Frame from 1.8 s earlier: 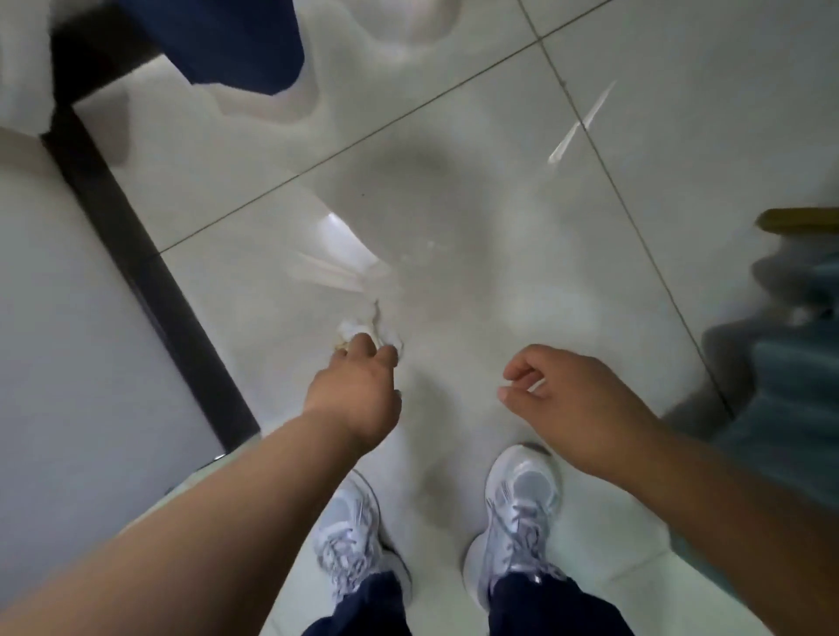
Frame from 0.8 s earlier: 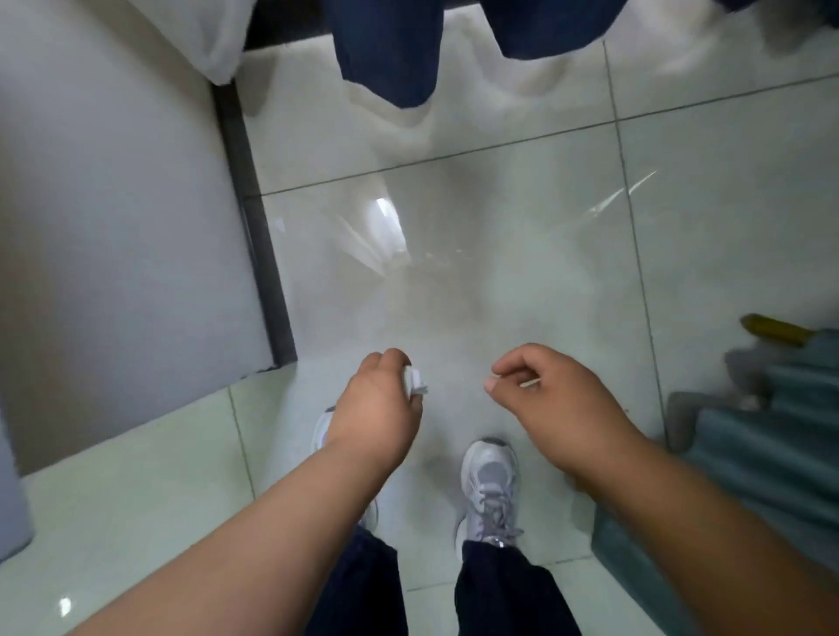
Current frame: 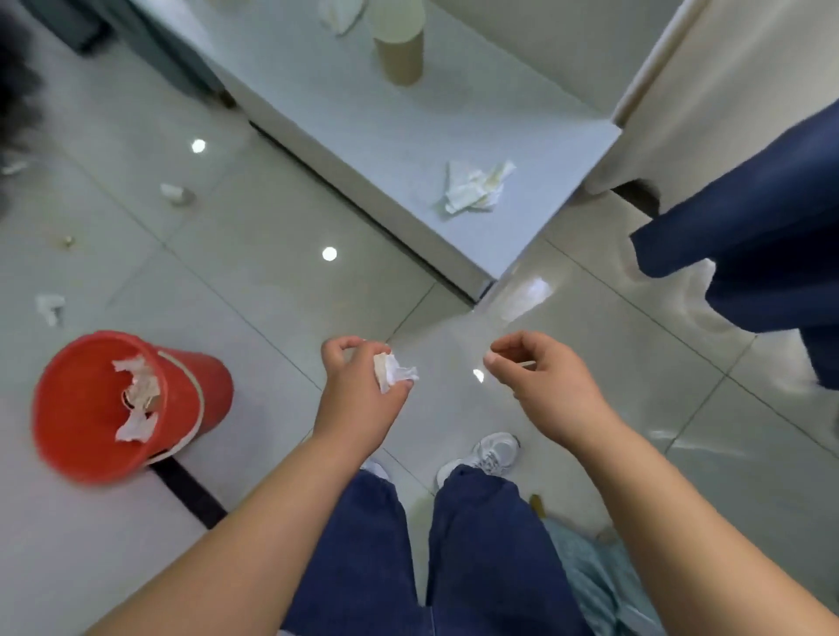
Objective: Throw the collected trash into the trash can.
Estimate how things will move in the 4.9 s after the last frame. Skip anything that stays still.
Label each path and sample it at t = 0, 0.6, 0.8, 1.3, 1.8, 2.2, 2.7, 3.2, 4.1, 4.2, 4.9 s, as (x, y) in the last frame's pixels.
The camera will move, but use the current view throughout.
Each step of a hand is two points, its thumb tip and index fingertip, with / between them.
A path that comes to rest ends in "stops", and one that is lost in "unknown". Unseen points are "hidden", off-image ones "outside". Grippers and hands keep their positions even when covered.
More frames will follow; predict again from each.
crumpled white tissue: (392, 372) (18, 469) outside outside hidden hidden hidden hidden hidden hidden hidden
small white paper cup: (174, 194) (174, 194) (174, 194) (174, 194) (174, 194) (174, 194) (174, 194) (174, 194) (172, 193) (165, 189) (7, 148)
left hand: (409, 377)/(391, 348) outside outside outside outside outside outside outside (56, 142)/(55, 142) (56, 141)/(54, 142) outside
right hand: (485, 350)/(490, 347) outside outside outside outside outside outside (32, 91)/(44, 91) (159, 196)/(166, 184) (154, 192)/(160, 181) (9, 161)/outside

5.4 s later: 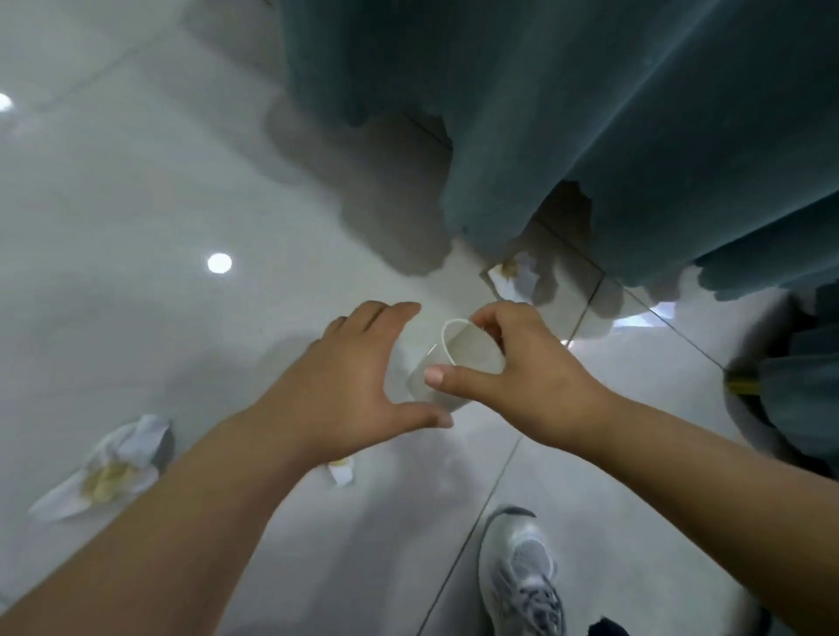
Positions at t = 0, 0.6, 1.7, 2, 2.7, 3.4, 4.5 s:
small white paper cup: (455, 361) (290, 339) (353, 406) (317, 413) (138, 476) outside outside
stained white tissue: (514, 277) (514, 277) (447, 335) (436, 340) (319, 435) (106, 460) outside
yellow-brown crumpled tissue: (341, 469) (341, 469) (341, 469) (341, 469) (313, 465) (85, 509) hidden
white tissue with yellow stain: (107, 472) (107, 472) (107, 472) (107, 472) (94, 482) (80, 491) hidden
left hand: (460, 415)/(425, 297) (319, 373)/(279, 296) (370, 452)/(366, 371) (332, 456)/(317, 382) (175, 511)/(124, 445) outside outside
right hand: (420, 370)/(458, 322) (363, 342)/(367, 312) (458, 393)/(445, 371) (430, 384)/(413, 338) (338, 462)/(297, 449) (124, 485)/(54, 476) outside

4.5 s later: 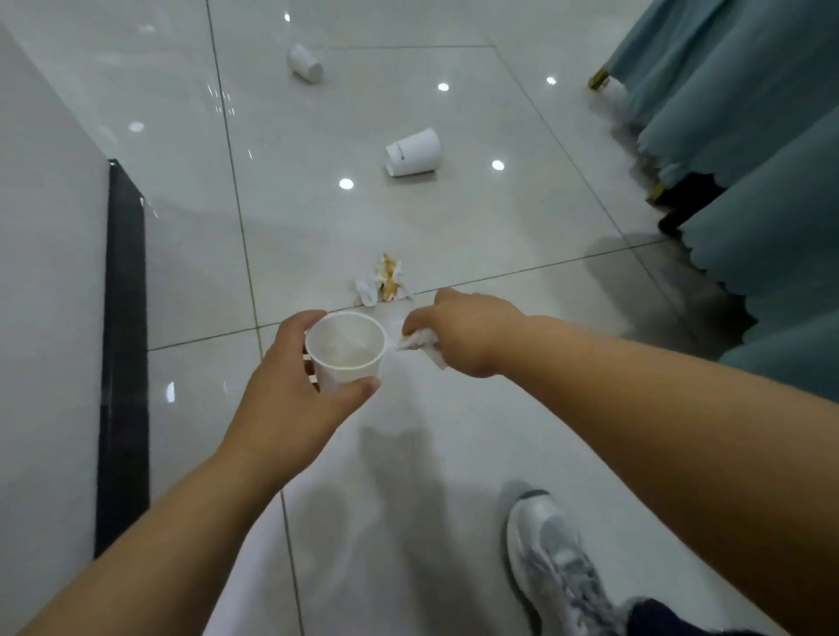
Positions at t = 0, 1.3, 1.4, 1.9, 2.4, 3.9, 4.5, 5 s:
small white paper cup: (345, 350) (246, 434) (216, 487) outside hidden hidden hidden hidden
stained white tissue: (422, 342) (345, 380) (321, 410) outside hidden hidden hidden hidden
crumpled tissue with brown streak: (383, 282) (347, 385) (327, 410) outside hidden hidden hidden hidden
left hand: (376, 377)/(330, 310) (295, 450)/(234, 406) (279, 500)/(201, 456) outside unknown
right hand: (433, 331)/(403, 320) (355, 399)/(332, 386) (338, 429)/(311, 418) outside unknown

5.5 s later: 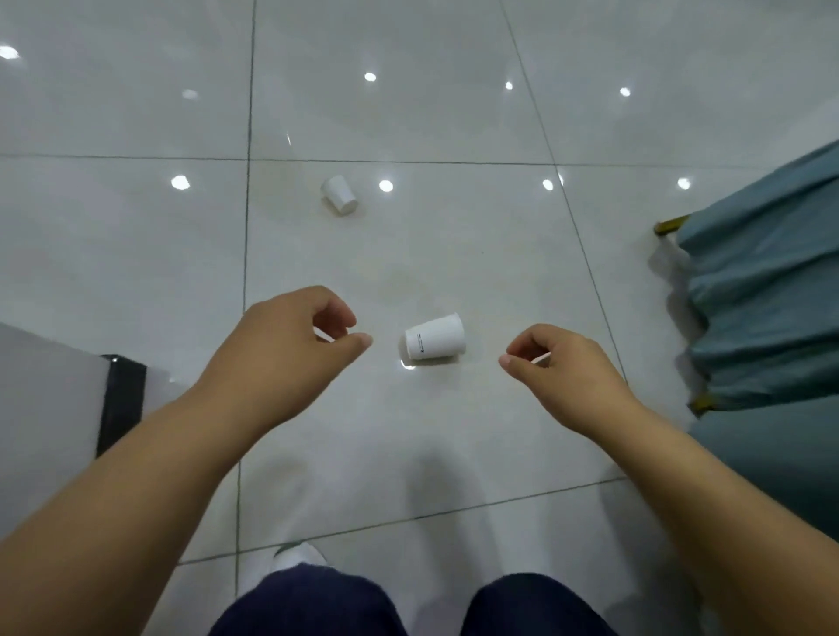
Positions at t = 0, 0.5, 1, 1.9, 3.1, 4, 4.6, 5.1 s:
large white paper cup with print: (434, 338) (434, 338) (427, 271) (422, 245) (445, 242) outside hidden hidden
small white paper cup: (340, 194) (340, 194) (340, 194) (342, 199) (171, 285) hidden hidden hidden
left hand: (371, 329)/(358, 322) (396, 286)/(391, 283) (367, 263)/(363, 262) (355, 208)/(346, 186) unknown
right hand: (500, 351)/(505, 353) (451, 331)/(471, 324) (424, 270)/(427, 273) (414, 236)/(417, 232) outside unknown

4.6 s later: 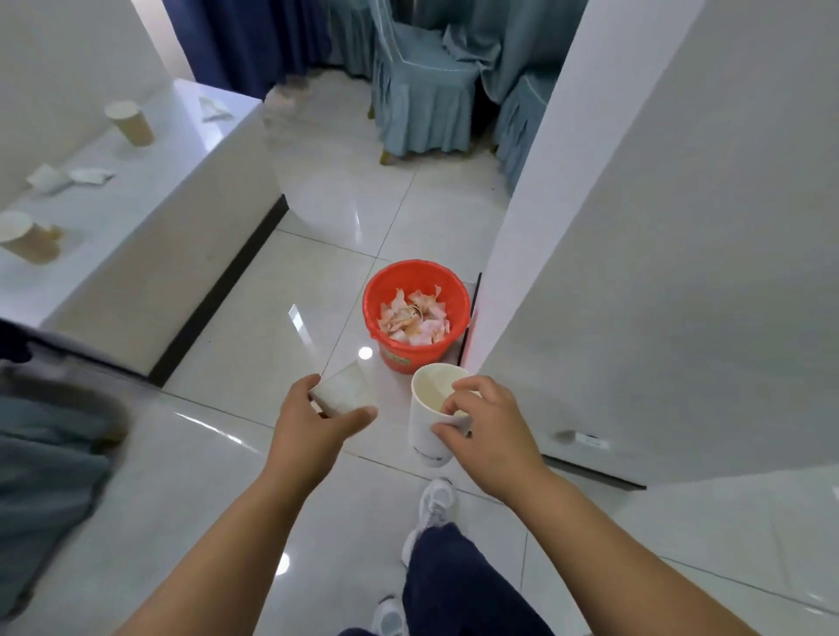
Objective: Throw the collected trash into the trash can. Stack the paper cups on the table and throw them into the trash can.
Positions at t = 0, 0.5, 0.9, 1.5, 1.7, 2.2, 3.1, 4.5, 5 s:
large white paper cup with print: (438, 410) (430, 328) (428, 303) (428, 303) (428, 303) (428, 303) hidden hidden hidden
small white paper cup: (342, 392) (331, 317) (363, 297) (409, 310) (409, 310) (409, 310) hidden hidden hidden
left hand: (374, 406)/(322, 370) (346, 260)/(312, 250) (368, 226)/(348, 215) (395, 222)/(388, 222) (398, 229)/(394, 232) (384, 279)/(392, 281) outside unknown
right hand: (435, 420)/(439, 413) (411, 264)/(414, 261) (422, 217)/(427, 213) (425, 212)/(427, 210) (422, 217)/(424, 217) (364, 309)/(364, 307) unknown

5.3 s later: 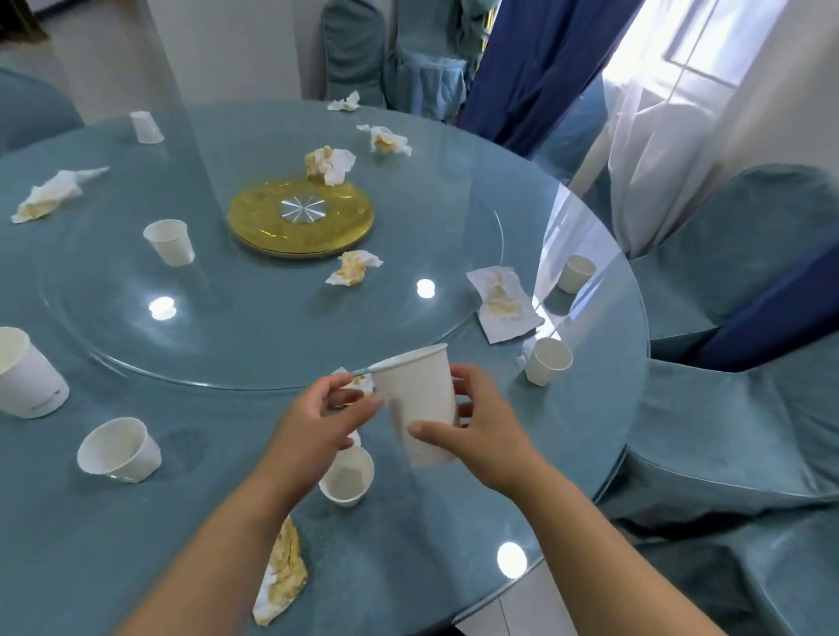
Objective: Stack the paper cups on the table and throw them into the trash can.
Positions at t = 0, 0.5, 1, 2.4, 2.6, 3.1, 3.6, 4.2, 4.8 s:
large white paper cup: (418, 404) (384, 355) (129, 412) outside outside outside outside outside (62, 368)
large white paper cup with print: (26, 374) (26, 374) (26, 374) (12, 369) outside outside outside outside (109, 336)
small white paper cup: (119, 450) (119, 450) (119, 450) (119, 450) (119, 450) (119, 450) (118, 450) (127, 380) (223, 391)
left hand: (377, 400)/(363, 376) (395, 341)/(348, 312) (136, 394)/(69, 377) outside outside outside outside outside (85, 380)/(67, 299)
right hand: (410, 424)/(440, 367) (428, 353)/(430, 336) (274, 356)/(277, 349) outside/(31, 334) outside outside (90, 484)/(116, 399) (80, 377)/(134, 359) (181, 382)/(232, 368)

